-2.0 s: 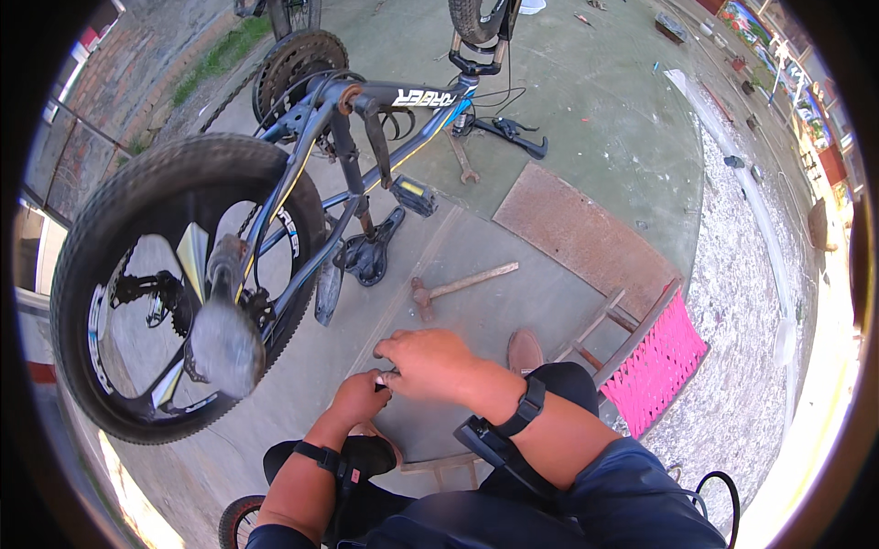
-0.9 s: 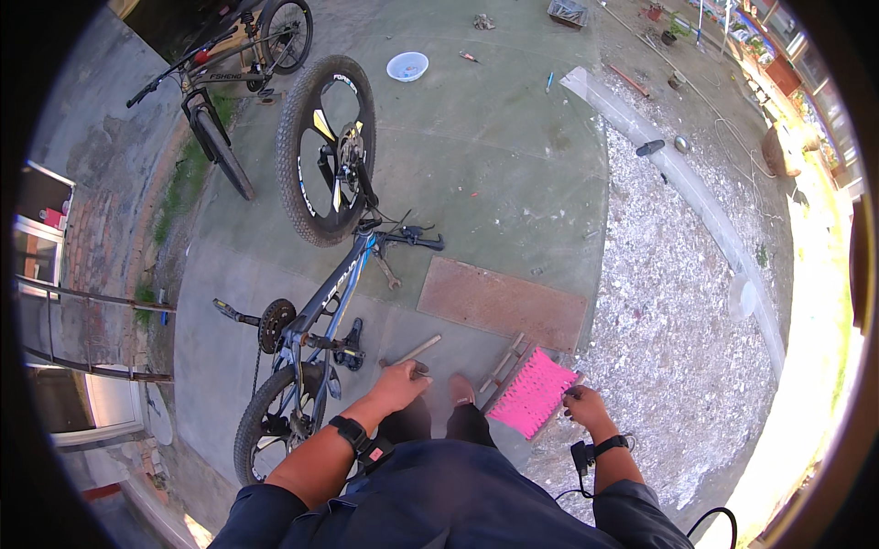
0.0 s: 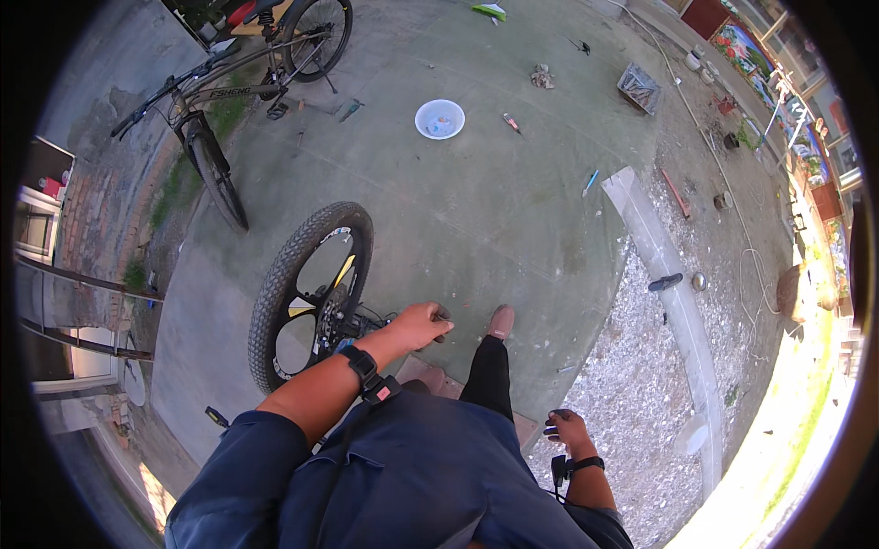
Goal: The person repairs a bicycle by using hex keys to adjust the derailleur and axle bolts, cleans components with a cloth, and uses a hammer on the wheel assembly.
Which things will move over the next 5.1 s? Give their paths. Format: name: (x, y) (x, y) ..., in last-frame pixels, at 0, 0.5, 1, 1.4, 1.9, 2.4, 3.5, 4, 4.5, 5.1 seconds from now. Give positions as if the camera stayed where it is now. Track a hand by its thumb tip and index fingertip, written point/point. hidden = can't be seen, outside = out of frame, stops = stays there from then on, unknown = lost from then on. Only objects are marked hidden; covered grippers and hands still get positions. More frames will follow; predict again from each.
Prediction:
hex key set in green holder: (352, 110) (352, 110) (352, 110) (352, 110) (352, 110) (359, 120) (398, 56) (425, 30) (425, 67) (463, 131)
left hand: (450, 324)/(446, 318) (455, 170)/(452, 175) (400, 105)/(396, 114) (370, 95)/(362, 103) (355, 118)/(348, 116) (361, 127)/(353, 128) (402, 60)/(402, 65) (435, 38)/(429, 43) (448, 69)/(446, 77) (511, 123)/(501, 133)
right hand: (552, 413)/(550, 414) (609, 198)/(608, 204) (535, 109)/(538, 119) (507, 75)/(509, 82) (497, 109)/(500, 115) (487, 100)/(491, 106) (426, 54)/(426, 60) (427, 26)/(421, 35) (420, 65)/(418, 76) (460, 130)/(451, 143)

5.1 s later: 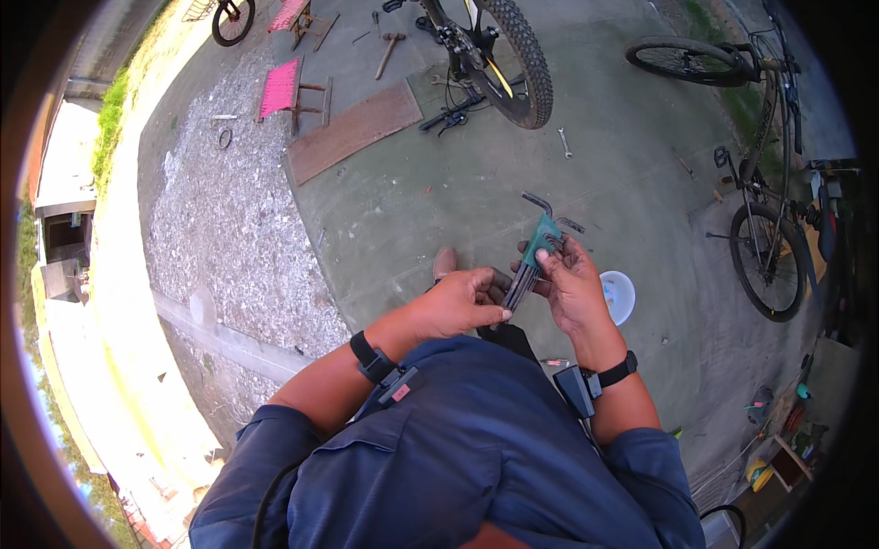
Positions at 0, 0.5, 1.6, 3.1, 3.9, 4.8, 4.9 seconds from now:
hex key set in green holder: (538, 251) (402, 163) (355, 57) (384, 196) (392, 190) (328, 35) (321, 33)
left hand: (508, 310)/(509, 295) (388, 229)/(392, 219) (346, 57)/(358, 42) (386, 183)/(400, 175) (398, 177)/(413, 174) (321, 40)/(331, 47) (318, 37)/(327, 44)
right hand: (540, 248)/(539, 233) (406, 170)/(413, 160) (349, 81)/(365, 73) (368, 201)/(385, 198) (379, 188)/(400, 190) (331, 55)/(346, 47) (326, 44)/(336, 44)

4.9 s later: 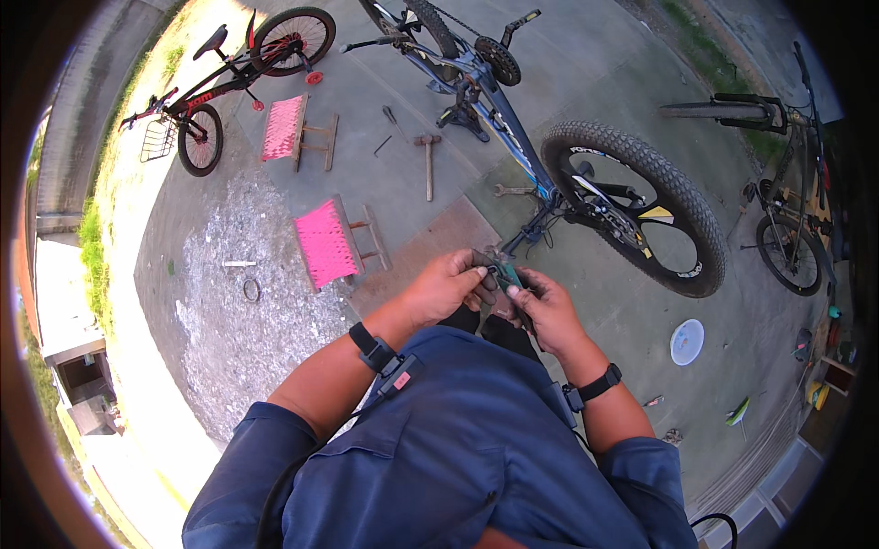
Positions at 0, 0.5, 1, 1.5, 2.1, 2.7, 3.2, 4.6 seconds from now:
hex key set in green holder: (508, 277) (422, 182) (418, 141) (407, 118) (400, 134) (384, 129) (384, 129) hidden
long black hex key: hidden hidden (304, 95) (333, 97) (376, 96) (377, 94) (400, 70) (413, 57)
left hand: (484, 268)/(492, 270) (413, 189)/(414, 198) (290, 95)/(292, 102) (336, 97)/(338, 104) (377, 95)/(377, 98) (371, 90)/(375, 93) (389, 60)/(393, 63) (406, 55)/(408, 57)
right hand: (510, 285)/(507, 269) (422, 204)/(429, 196) (418, 160)/(431, 157) (407, 132)/(412, 137) (397, 143)/(404, 141) (397, 113)/(409, 106) (406, 83)/(410, 84) (414, 60)/(420, 61)

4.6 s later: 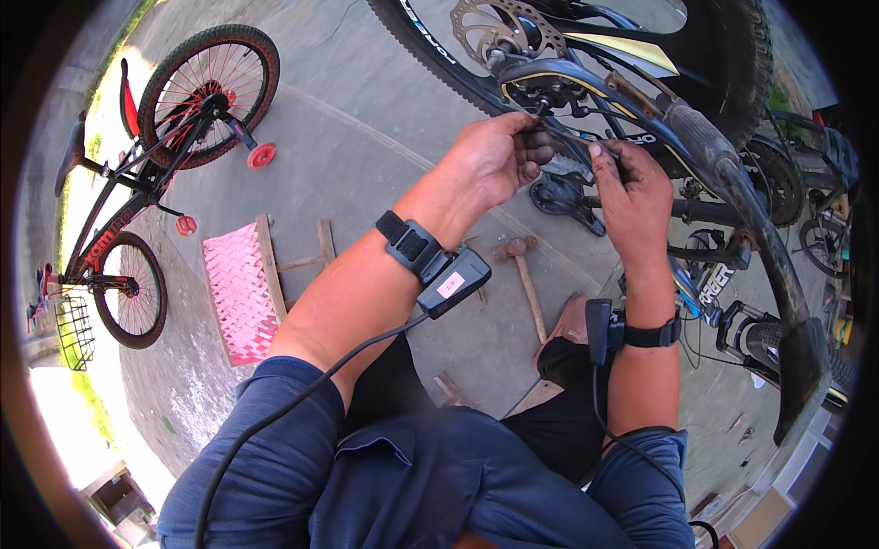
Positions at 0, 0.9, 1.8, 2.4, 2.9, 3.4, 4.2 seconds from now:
long black hex key: (570, 132) (575, 132) (562, 146) (543, 151) (539, 144) (543, 138) (548, 138)
left hand: (527, 117)/(538, 124) (532, 115)/(544, 126) (547, 111)/(547, 128) (545, 117)/(537, 128) (548, 111)/(545, 130) (525, 107)/(566, 156) (521, 114)/(554, 142)
right hand: (595, 152)/(601, 151) (603, 147)/(603, 150) (582, 169)/(575, 171) (713, 175)/(692, 144) (712, 175)/(688, 146) (711, 179)/(686, 147) (710, 183)/(690, 155)

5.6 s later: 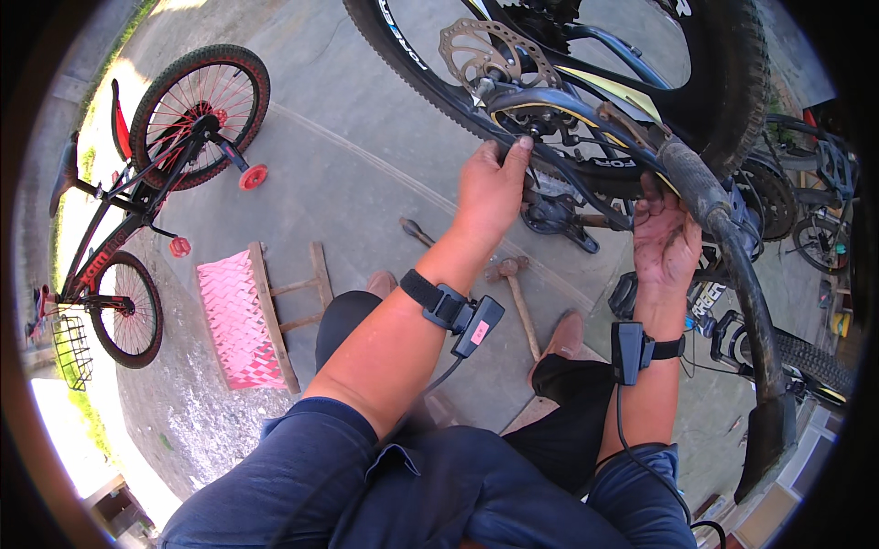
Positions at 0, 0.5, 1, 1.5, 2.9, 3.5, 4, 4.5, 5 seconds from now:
long black hex key: (527, 154) (528, 141) (529, 137) (528, 136) (547, 144) (548, 148) (554, 173) (567, 173) (562, 156)
left hand: (528, 142)/(523, 165) (532, 146)/(518, 154) (533, 144)/(524, 157) (533, 141)/(532, 155) (533, 138)/(537, 157) (527, 136)/(541, 147) stops
right hand: (697, 202)/(679, 174) (695, 205)/(677, 175) (694, 206)/(674, 173) (695, 205)/(673, 171) (577, 137)/(573, 185) (578, 138)/(573, 172) (576, 181)/(573, 176) (607, 192)/(602, 180) (597, 177)/(590, 143)

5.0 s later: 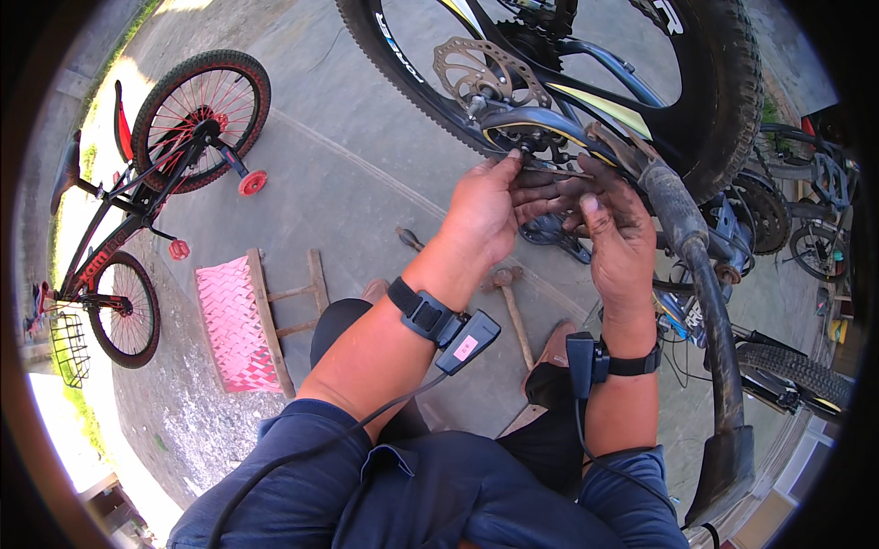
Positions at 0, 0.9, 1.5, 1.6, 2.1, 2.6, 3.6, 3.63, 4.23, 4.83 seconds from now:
long black hex key: (554, 172) (500, 143) (492, 128) (484, 129) (571, 275) (719, 376) (653, 347) (666, 342) (640, 319) (539, 282)
black bicycle rear wheel with disc rotor: (532, 74) (532, 74) (532, 74) (532, 74) (532, 74) (562, 54) (527, 54) stops
left hand: (516, 153)/(537, 159) (515, 150)/(510, 163) (513, 148)/(501, 167) (512, 151)/(500, 166) (546, 275)/(526, 263) unknown
right hand: (587, 193)/(580, 160) (580, 198)/(573, 165) (628, 211)/(616, 181) (630, 215)/(616, 187) (578, 270)/(574, 253) (579, 473)/(739, 307) (595, 367)/(675, 326) (596, 364)/(684, 319) (638, 334)/(651, 315) (553, 307)/(559, 294)

